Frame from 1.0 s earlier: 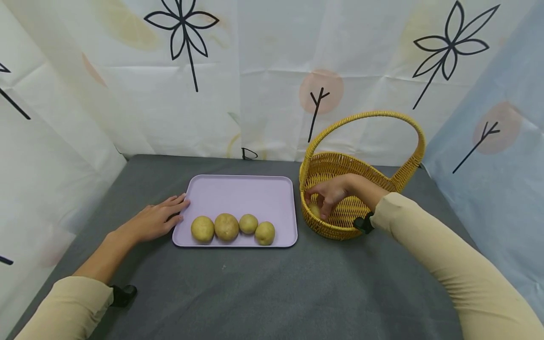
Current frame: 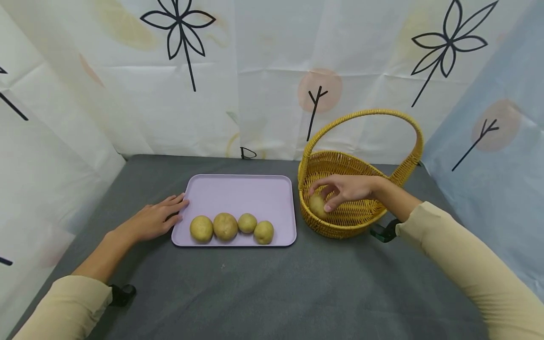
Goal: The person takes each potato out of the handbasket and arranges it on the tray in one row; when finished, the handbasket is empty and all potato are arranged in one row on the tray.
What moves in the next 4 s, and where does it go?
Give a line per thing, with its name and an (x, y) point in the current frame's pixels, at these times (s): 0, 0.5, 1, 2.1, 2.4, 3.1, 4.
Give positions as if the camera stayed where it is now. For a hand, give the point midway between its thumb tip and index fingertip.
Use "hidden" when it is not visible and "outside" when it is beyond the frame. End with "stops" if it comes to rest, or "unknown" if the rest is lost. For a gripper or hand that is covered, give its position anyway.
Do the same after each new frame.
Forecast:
oval yellow-brown potato: (318, 206) (321, 201) (298, 204) (281, 232) stops
right hand: (315, 204) (320, 197) (299, 202) (279, 231) (279, 229) (282, 233) (356, 217)

